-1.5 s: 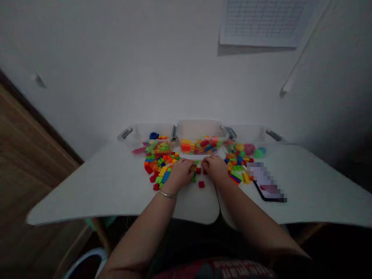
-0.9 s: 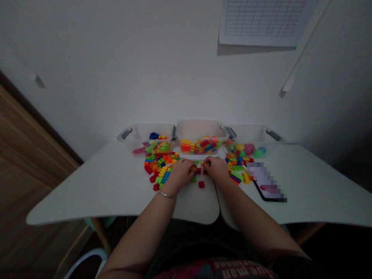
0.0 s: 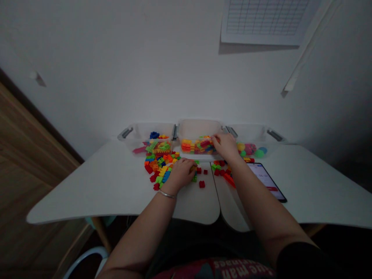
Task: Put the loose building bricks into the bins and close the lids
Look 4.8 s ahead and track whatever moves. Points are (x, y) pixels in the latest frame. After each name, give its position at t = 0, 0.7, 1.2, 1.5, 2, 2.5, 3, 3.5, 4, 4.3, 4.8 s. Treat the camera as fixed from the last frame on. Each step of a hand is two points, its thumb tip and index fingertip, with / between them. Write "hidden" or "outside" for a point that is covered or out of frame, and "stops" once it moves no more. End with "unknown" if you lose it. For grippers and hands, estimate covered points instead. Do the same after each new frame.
light green brick: (198, 162) (198, 162) (198, 162) (207, 163) (207, 164) (208, 156) (220, 134) hidden hidden hidden hidden
right hand: (212, 137)/(212, 139) (207, 151)/(201, 152) (204, 163)/(203, 163) (207, 163)/(207, 164) (206, 164)/(206, 163) (208, 158)/(206, 154) (220, 135)/(216, 133) (215, 137)/(213, 138) (204, 161)/(200, 162) (204, 164)/(200, 163) (204, 165)/(203, 162)

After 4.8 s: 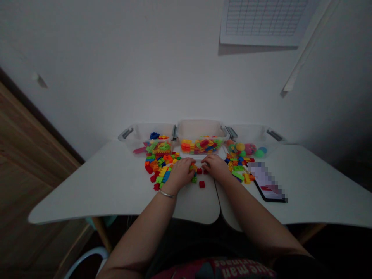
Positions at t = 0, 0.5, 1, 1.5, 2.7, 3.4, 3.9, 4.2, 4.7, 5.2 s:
small yellow-orange brick: hidden (206, 164) (206, 164) (216, 132) hidden hidden hidden hidden hidden hidden
orange brick: hidden hidden hidden hidden hidden (199, 165) (203, 164) (211, 146) (217, 137) hidden
right hand: (203, 166)/(202, 163) (206, 165)/(203, 164) (205, 164)/(201, 165) (216, 132)/(211, 131) (197, 164)/(191, 162) (201, 165)/(194, 162) (202, 164)/(198, 160) (212, 148)/(208, 144) (217, 135)/(216, 137) (215, 135)/(213, 140)

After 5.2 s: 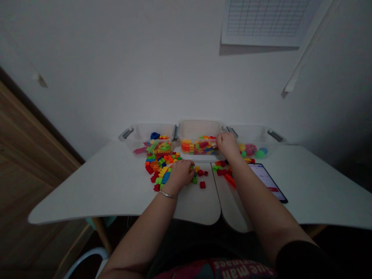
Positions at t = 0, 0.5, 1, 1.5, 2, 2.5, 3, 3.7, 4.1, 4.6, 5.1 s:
orange brick: hidden hidden (199, 167) (204, 165) (209, 154) (215, 132) hidden hidden hidden hidden hidden
red square brick: (201, 173) (201, 173) (201, 173) (201, 173) (201, 173) (201, 173) (201, 173) (201, 173) (201, 172) (202, 170) (220, 138)
right hand: (217, 136)/(214, 141) (209, 148)/(203, 147) (205, 167)/(197, 168) (205, 165)/(200, 163) (207, 156)/(203, 155) (214, 133)/(212, 131) (213, 138)/(210, 139) (204, 159)/(200, 159) (200, 171)/(199, 170) (201, 169)/(198, 170) (222, 138)/(219, 137)

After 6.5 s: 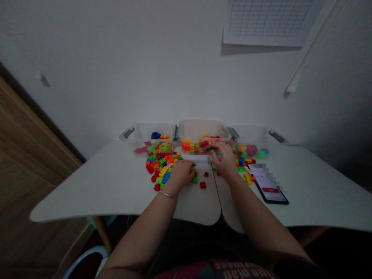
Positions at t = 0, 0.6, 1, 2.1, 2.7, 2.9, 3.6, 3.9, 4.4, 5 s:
tiny red brick: (206, 174) (206, 173) (208, 170) (220, 135) hidden hidden hidden hidden hidden hidden
red square brick: (203, 185) (203, 185) (203, 185) (203, 185) (203, 185) (203, 185) (203, 185) (202, 185) (205, 176) (215, 147)
right hand: (213, 151)/(208, 146) (204, 174)/(202, 171) (205, 173)/(205, 168) (221, 136)/(215, 133) (212, 137)/(210, 139) (212, 138)/(209, 141) (205, 161)/(200, 162) (201, 185)/(199, 184) (204, 181)/(200, 174) (215, 151)/(215, 148)

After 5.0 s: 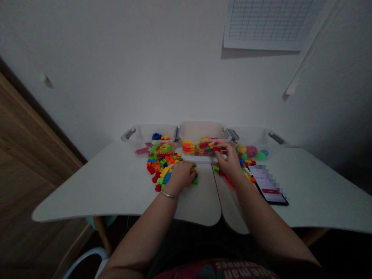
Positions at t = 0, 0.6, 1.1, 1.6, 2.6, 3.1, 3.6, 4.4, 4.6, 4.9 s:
large pile of colorful bricks: (164, 170) (164, 170) (164, 170) (164, 170) (172, 171) (179, 173) (187, 172) (194, 171) stops
left hand: (194, 171)/(195, 167) (193, 171)/(195, 167) (193, 171)/(195, 167) (191, 166)/(196, 162) (170, 160)/(164, 159) (177, 158)/(172, 154) (177, 156)/(179, 150) (173, 161)/(168, 161) (176, 160)/(170, 160) (177, 160)/(175, 156)
right hand: (216, 152)/(216, 149) (213, 138)/(210, 140) (211, 139)/(211, 141) (208, 150)/(206, 142) (192, 178)/(190, 172) (185, 194)/(184, 176) (192, 185)/(187, 176) (184, 196)/(179, 188) (183, 196)/(179, 188) (185, 190)/(180, 187)

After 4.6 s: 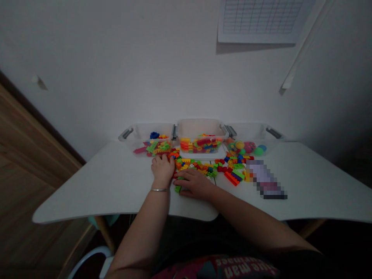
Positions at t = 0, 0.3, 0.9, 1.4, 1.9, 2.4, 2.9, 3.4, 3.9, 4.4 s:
small pile of colorful bricks: (235, 168) (235, 168) (235, 168) (235, 168) (230, 167) (222, 168) (223, 169) (221, 169) (221, 170) (218, 171)
left hand: (171, 158)/(166, 158) (173, 158)/(171, 154) (176, 156)/(178, 156) (191, 166)/(193, 159) (193, 169)/(196, 163) (194, 172)/(199, 164) (192, 167)/(195, 162) (192, 167)/(194, 162) (208, 170)/(211, 161) (203, 169)/(206, 163)
right hand: (179, 193)/(174, 185) (181, 188)/(176, 185) (192, 167)/(188, 164) (200, 158)/(196, 156) (221, 166)/(225, 160) (209, 162)/(211, 154) (229, 167)/(233, 161) (226, 164)/(227, 158) (225, 164)/(227, 155) (225, 163)/(222, 159)

